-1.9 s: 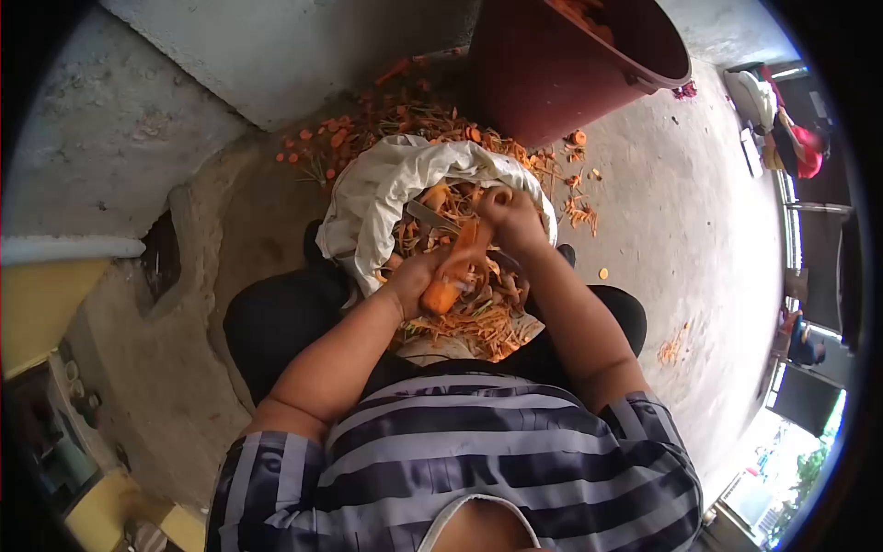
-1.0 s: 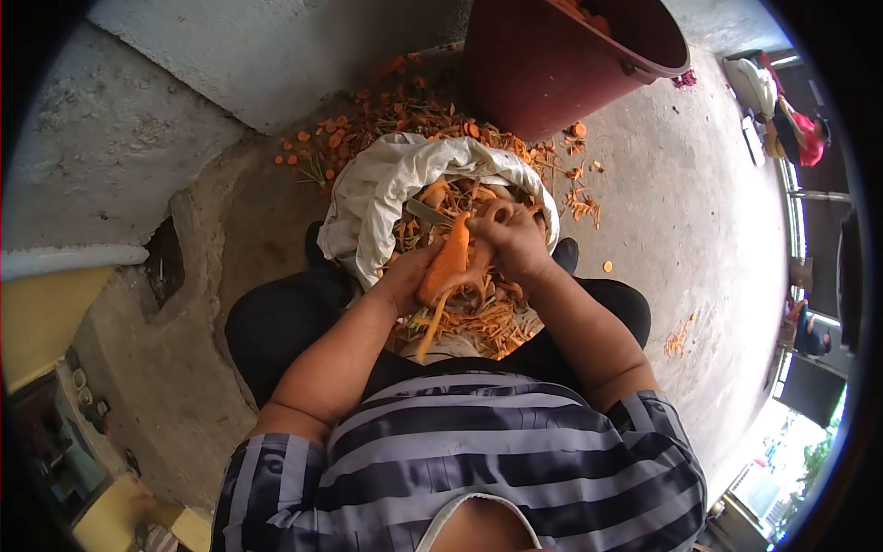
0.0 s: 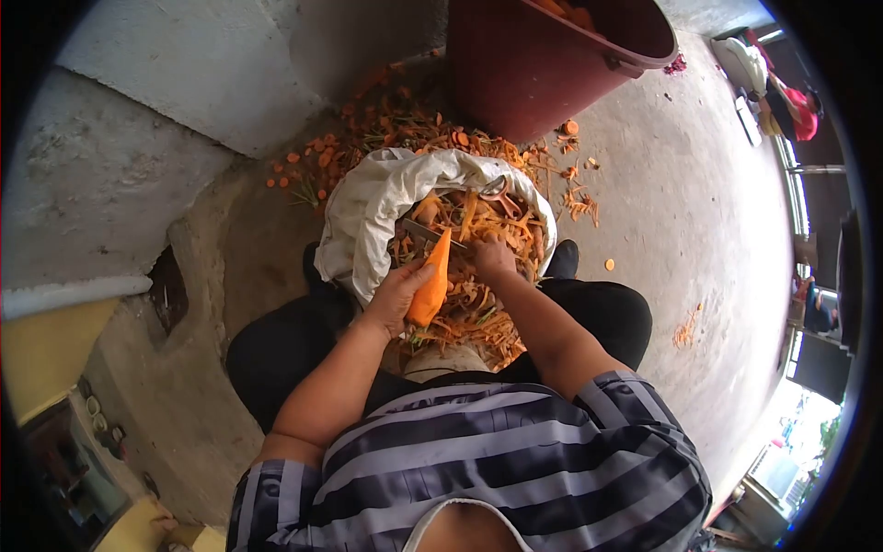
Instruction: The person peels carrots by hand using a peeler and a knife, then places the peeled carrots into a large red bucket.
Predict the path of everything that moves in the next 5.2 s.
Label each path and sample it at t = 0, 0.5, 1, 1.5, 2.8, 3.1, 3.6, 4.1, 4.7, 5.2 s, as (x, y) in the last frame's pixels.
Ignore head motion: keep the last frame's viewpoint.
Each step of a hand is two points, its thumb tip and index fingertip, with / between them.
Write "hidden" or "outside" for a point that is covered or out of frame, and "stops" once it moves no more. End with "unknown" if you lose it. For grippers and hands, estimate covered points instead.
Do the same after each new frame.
thick tapered carrot: (432, 280) (439, 263) (453, 272) (435, 271) (451, 266) (450, 270) (438, 252) hidden hidden hidden
tapered carrot: (426, 211) (426, 211) (426, 211) (426, 211) (426, 211) (426, 211) (426, 211) (426, 211) (426, 211) (447, 213)
long black-handled knife: (457, 244) (472, 258) (480, 230) (468, 239) (467, 235) (461, 238) (473, 256) (536, 227) (489, 256) (489, 256)
left hand: (435, 269)/(444, 265) (453, 288)/(447, 253) (460, 296)/(457, 260) (431, 237)/(445, 244) (463, 282)/(455, 255) (462, 291)/(457, 261) (445, 273)/(427, 261) outside (423, 211)/(416, 212) (445, 196)/(441, 206)
right hand: (482, 256)/(479, 248) (493, 258)/(489, 246) (472, 250)/(493, 258) (458, 285)/(487, 252) (462, 282)/(486, 260) (463, 275)/(489, 261) (470, 247)/(476, 278) (527, 221)/(525, 246) (495, 227)/(501, 214) (499, 207)/(503, 196)

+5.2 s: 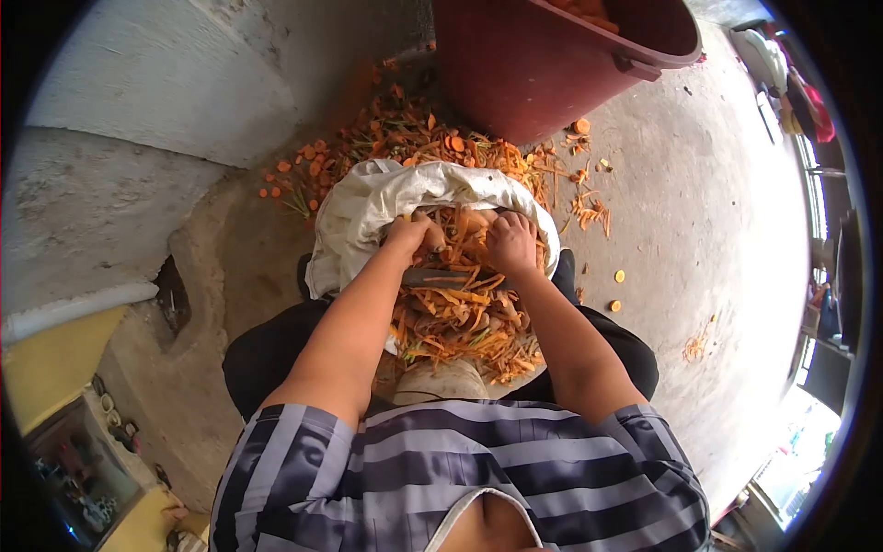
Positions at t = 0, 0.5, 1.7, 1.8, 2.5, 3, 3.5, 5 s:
tapered carrot: (432, 236) (421, 269) (408, 298) (413, 295) (420, 287) (428, 292) (431, 299) (447, 296)
Y-shaped peeler: (494, 219) (489, 252) (476, 206) (450, 208) (499, 242) (488, 250) (486, 253) (456, 312)
left hand: (429, 218)/(426, 228) (431, 274)/(431, 265) (401, 269)/(421, 278) (403, 270)/(421, 277) (406, 260)/(428, 262) (416, 268)/(443, 274) (430, 277)/(451, 283) (431, 287)/(456, 290)
right hand: (489, 230)/(494, 217) (496, 290)/(499, 252) (516, 168)/(529, 166) (505, 180)/(513, 177) (520, 174)/(529, 184) (513, 183)/(516, 199) (519, 190)/(522, 203) (467, 237)/(476, 253)

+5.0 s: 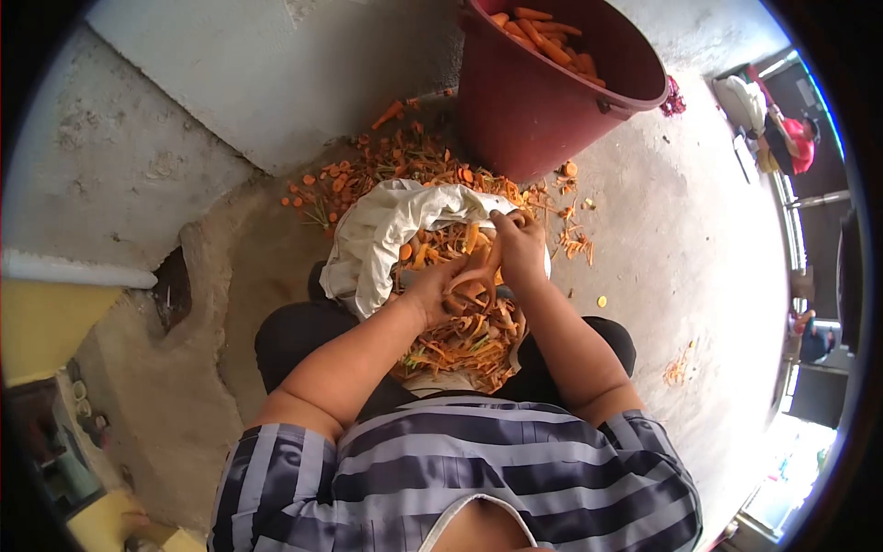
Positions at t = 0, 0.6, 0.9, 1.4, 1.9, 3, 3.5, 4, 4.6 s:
tapered carrot: (470, 273) (448, 296) (440, 285) (447, 283) (450, 285) (447, 288) (444, 289) (443, 280) (449, 286)
Y-shaped peeler: (484, 273) (449, 263) (361, 335) (394, 306) (423, 277) (458, 231) (470, 226) (462, 230) (451, 232)
left hand: (464, 256)/(482, 262) (446, 262)/(467, 275) (430, 258)/(452, 268) (443, 255)/(459, 263) stops
right hand: (496, 214)/(501, 227) (523, 190)/(525, 199) (481, 226)/(484, 238) (489, 215)/(492, 224) (494, 208)/(498, 214) (524, 181)/(524, 189) (532, 177)/(532, 187) (529, 178)/(531, 185) (496, 180)/(500, 188)

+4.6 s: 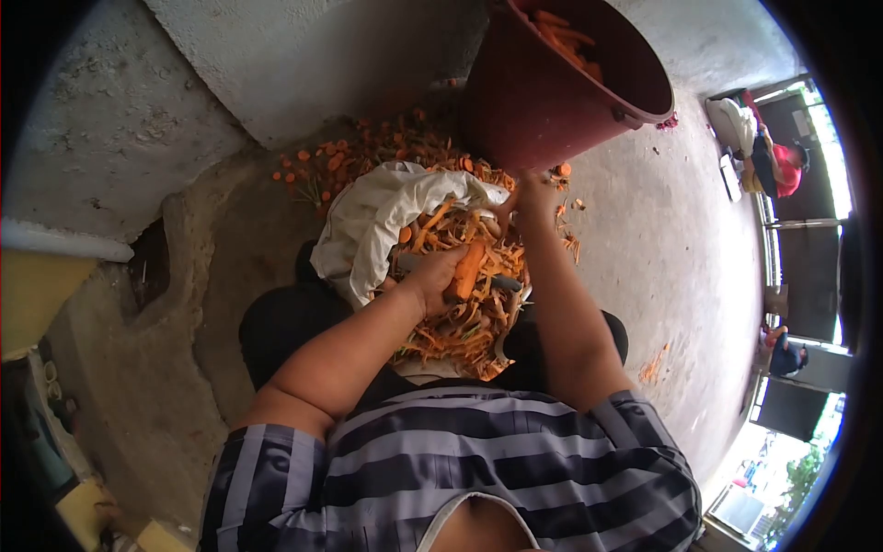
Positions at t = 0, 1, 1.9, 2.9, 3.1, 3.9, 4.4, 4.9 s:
tapered carrot: (468, 269) (464, 269) (461, 259) (466, 256) (444, 233) (424, 204) (441, 207) (470, 206)
Y-shaped peeler: (502, 211) (504, 216) (491, 243) (507, 210) (488, 217) (463, 281) stops
long black-handled knife: (487, 279) (487, 279) (487, 279) (487, 279) (487, 279) (481, 273) (519, 211) (508, 174)
left hand: (468, 242)/(483, 251) (461, 239)/(475, 247) (456, 233)/(469, 238) (460, 237)/(472, 242) (448, 216)/(455, 221) (435, 215)/(439, 198) (456, 217)/(452, 202) (484, 215)/(483, 203)
right hand: (515, 171)/(517, 178) (525, 175)/(528, 181) (513, 184)/(511, 190) (539, 161)/(537, 175) (520, 202)/(508, 210) (491, 284)/(492, 258) (533, 261)/(541, 240) (490, 232)/(496, 214)

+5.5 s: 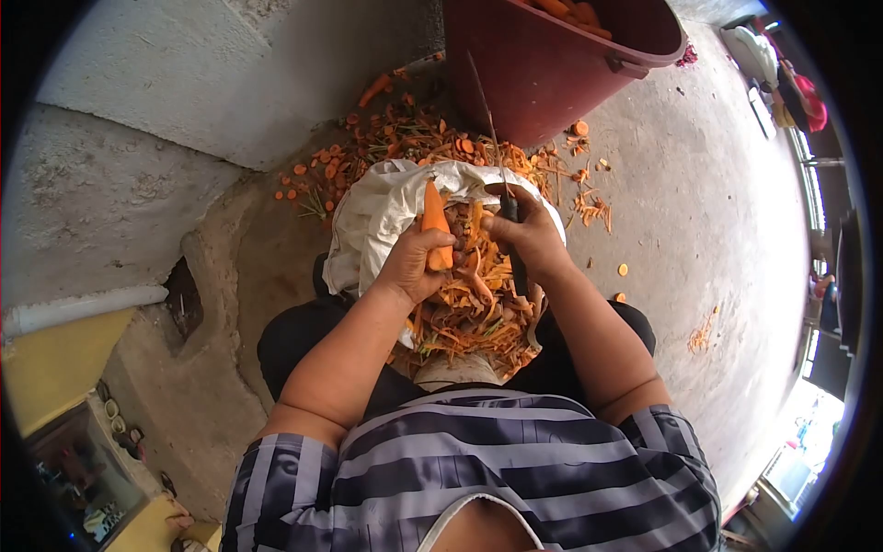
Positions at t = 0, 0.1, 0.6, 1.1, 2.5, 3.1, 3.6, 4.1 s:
tapered carrot: (436, 226) (436, 228) (457, 233) (455, 246) (433, 220) (426, 227) (430, 236) (457, 229)
long black-handled knife: (501, 177) (507, 176) (482, 203) (479, 216) (515, 191) (479, 192) (455, 215) (488, 214)
left hand: (449, 237)/(450, 220) (449, 238)/(450, 221) (468, 263)/(470, 233) (457, 261)/(455, 233) (449, 240)/(447, 212) (414, 202)/(433, 205) (422, 208)/(447, 204) (454, 219)/(454, 204)
right hand: (486, 216)/(491, 201) (496, 206)/(494, 203) (471, 247)/(483, 223) (466, 230)/(475, 239) (466, 252)/(480, 226) (469, 230)/(478, 224) (445, 264)/(480, 237) (474, 228)/(475, 235)

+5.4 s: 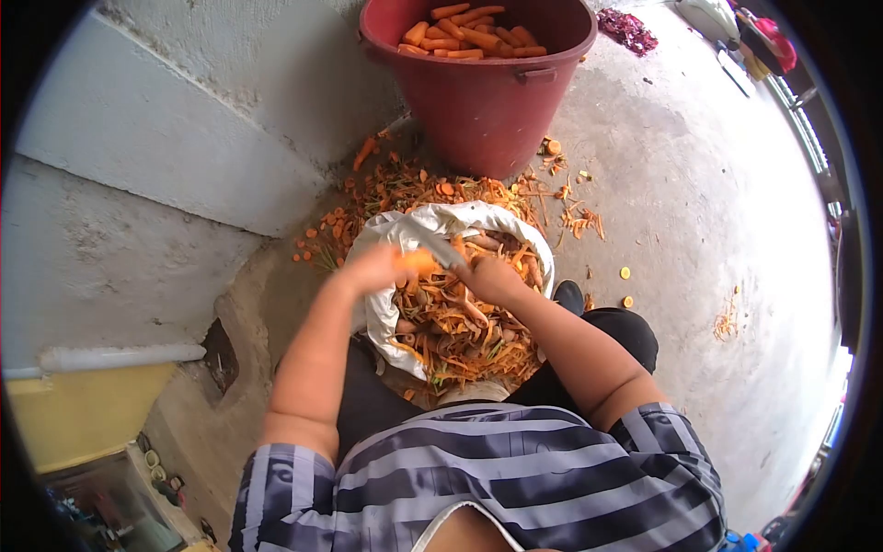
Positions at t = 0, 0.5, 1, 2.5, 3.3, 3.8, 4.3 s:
long black-handled knife: (458, 262) (468, 262) (473, 253) (462, 250) (483, 251) stops
left hand: (414, 276)/(400, 264) (419, 85)/(426, 80) (437, 214)/(417, 179) (367, 278)/(326, 254) (382, 260)/(370, 258) (410, 298)/(406, 300) (428, 286)/(426, 294)
right hand: (455, 266)/(480, 277) (474, 272)/(495, 271) (474, 269)/(496, 262) (452, 267)/(480, 264) (474, 266)/(488, 244) (466, 265)/(480, 244) (470, 305)/(470, 298)

